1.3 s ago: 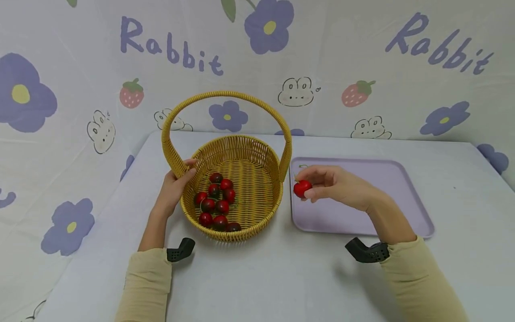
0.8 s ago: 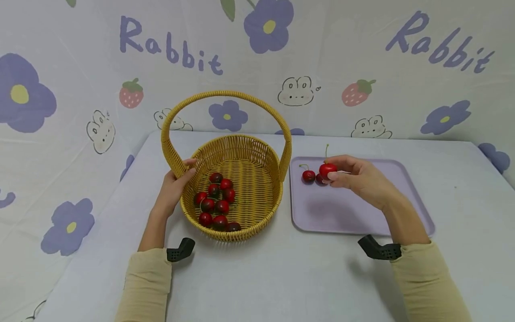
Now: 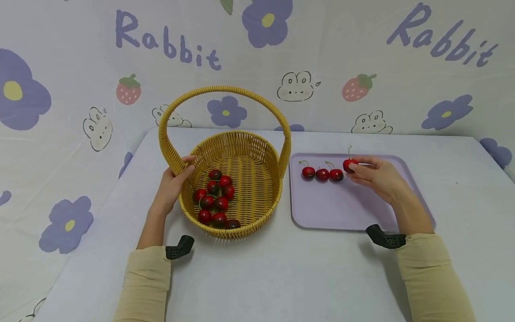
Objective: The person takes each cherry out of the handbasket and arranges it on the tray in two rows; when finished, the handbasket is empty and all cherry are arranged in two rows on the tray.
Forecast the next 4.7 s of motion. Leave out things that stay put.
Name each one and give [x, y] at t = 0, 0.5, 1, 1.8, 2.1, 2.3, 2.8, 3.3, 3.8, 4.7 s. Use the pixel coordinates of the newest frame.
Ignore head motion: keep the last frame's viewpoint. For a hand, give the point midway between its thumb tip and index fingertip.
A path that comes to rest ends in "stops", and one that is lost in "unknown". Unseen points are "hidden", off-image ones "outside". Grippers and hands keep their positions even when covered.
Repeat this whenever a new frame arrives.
red cherry: [350, 165] [350, 174] stops
right hand: [346, 164] [345, 170] [344, 172] [348, 169] [352, 168] [355, 167] [347, 166] [326, 170] [304, 180] [248, 190]

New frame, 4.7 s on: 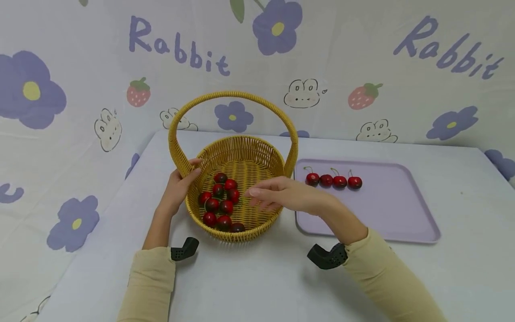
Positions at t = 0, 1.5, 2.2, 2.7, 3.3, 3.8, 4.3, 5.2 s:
red cherry: [237, 228] [234, 226] [239, 210] [252, 197] [277, 191] [306, 185] [336, 174] [367, 171]
right hand: [254, 193] [240, 224] [243, 207] [254, 193] [279, 187] [306, 182] [335, 169] [362, 167]

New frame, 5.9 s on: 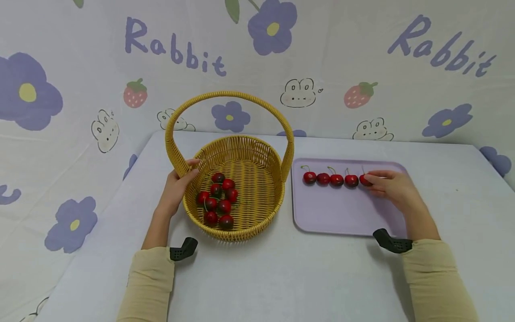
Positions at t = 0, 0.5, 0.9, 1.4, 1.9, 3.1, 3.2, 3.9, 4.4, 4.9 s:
right hand: [359, 175] [356, 175] [357, 175] [358, 176] [360, 175] [350, 159] [345, 161] [300, 178] [268, 187] [244, 194]

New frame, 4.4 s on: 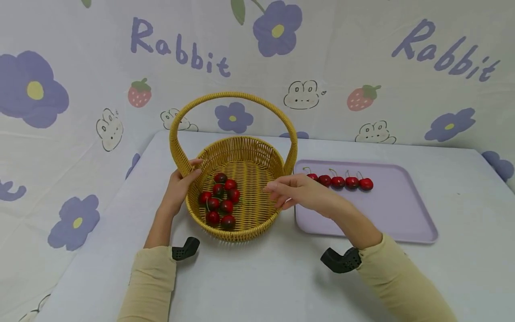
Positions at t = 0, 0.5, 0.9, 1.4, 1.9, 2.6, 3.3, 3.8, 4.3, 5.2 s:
dark red cherry: [228, 222] [228, 222] [228, 222] [228, 222] [228, 223] [237, 210] [264, 192] [295, 185] [331, 175] [372, 166]
right hand: [271, 188] [247, 195] [240, 204] [236, 215] [233, 220] [242, 206] [265, 190] [294, 185] [326, 173] [366, 164]

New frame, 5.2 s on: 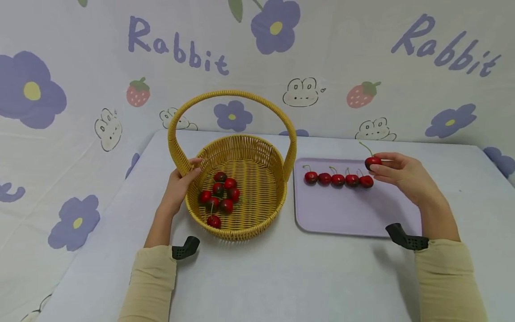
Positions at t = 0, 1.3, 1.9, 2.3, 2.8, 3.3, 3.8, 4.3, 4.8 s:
dark red cherry: [373, 164] [380, 181] stops
right hand: [366, 161] [372, 177] [373, 175] [373, 176] [375, 176] [384, 170] [377, 152] [346, 159] [305, 177]

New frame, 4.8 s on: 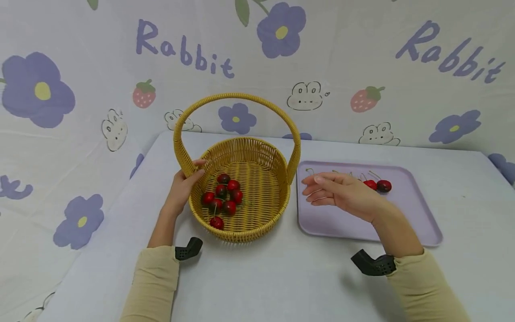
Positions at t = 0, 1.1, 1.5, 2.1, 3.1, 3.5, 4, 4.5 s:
red cherry: [216, 224] [216, 224] [216, 224] [218, 224] [223, 217] [238, 204] [269, 195] [307, 192]
right hand: [308, 180] [243, 201] [235, 212] [229, 216] [228, 210] [243, 197] [272, 189] [307, 187]

